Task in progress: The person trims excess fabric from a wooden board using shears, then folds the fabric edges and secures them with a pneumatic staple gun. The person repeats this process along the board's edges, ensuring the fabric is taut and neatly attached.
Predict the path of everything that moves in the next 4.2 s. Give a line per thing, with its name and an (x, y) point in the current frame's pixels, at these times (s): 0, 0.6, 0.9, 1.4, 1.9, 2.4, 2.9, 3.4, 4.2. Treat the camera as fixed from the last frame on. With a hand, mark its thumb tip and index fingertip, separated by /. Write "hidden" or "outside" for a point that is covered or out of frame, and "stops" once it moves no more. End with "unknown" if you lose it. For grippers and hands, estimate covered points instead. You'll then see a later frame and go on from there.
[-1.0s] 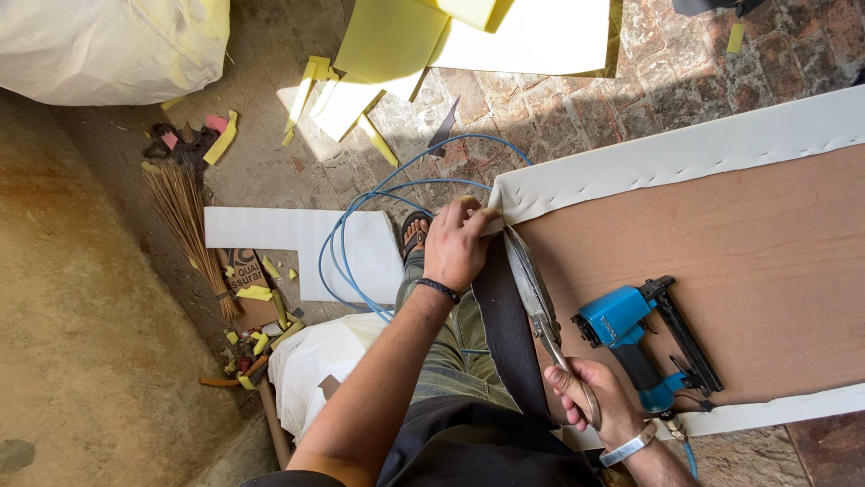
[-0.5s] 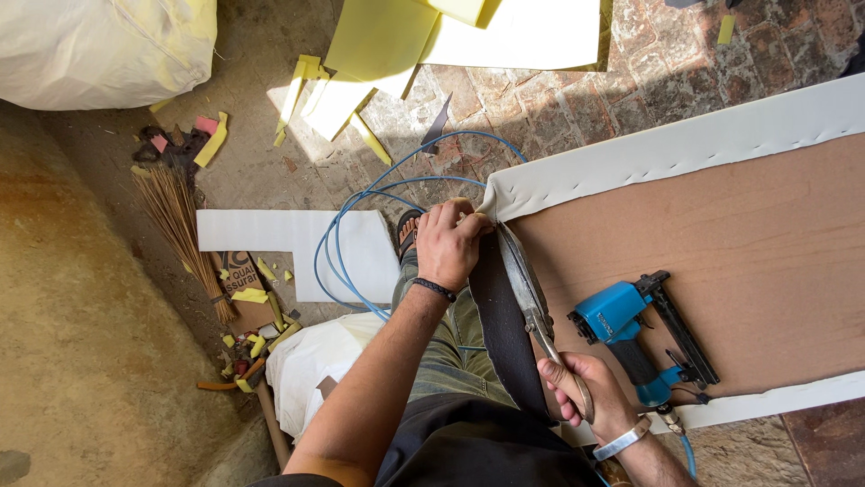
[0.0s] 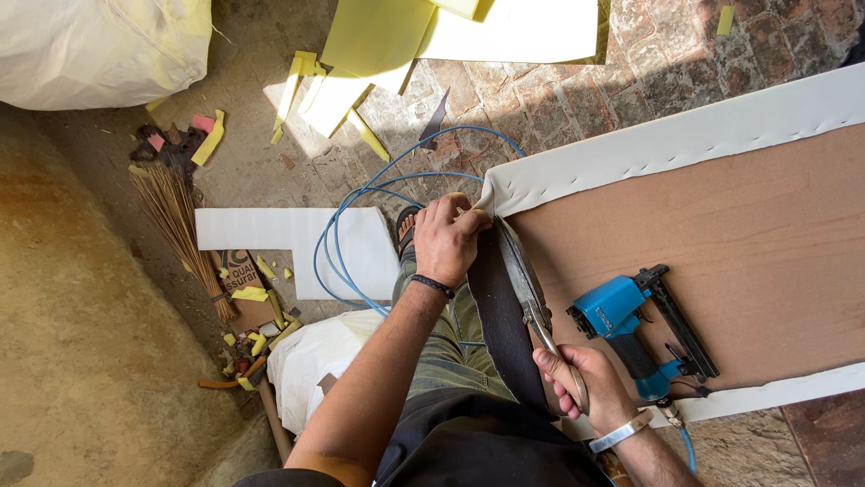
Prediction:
large metal shears: (534, 314) (531, 314) (523, 314) (524, 309) (524, 311) (519, 307) (525, 315) (516, 310) (515, 312)
right hand: (541, 352)/(550, 381) (535, 351)/(546, 379) (520, 353)/(532, 382) (528, 346)/(535, 378) (529, 348)/(538, 381) (521, 345)/(529, 378) (523, 350)/(534, 382) (513, 348)/(522, 380) (518, 348)/(523, 382)

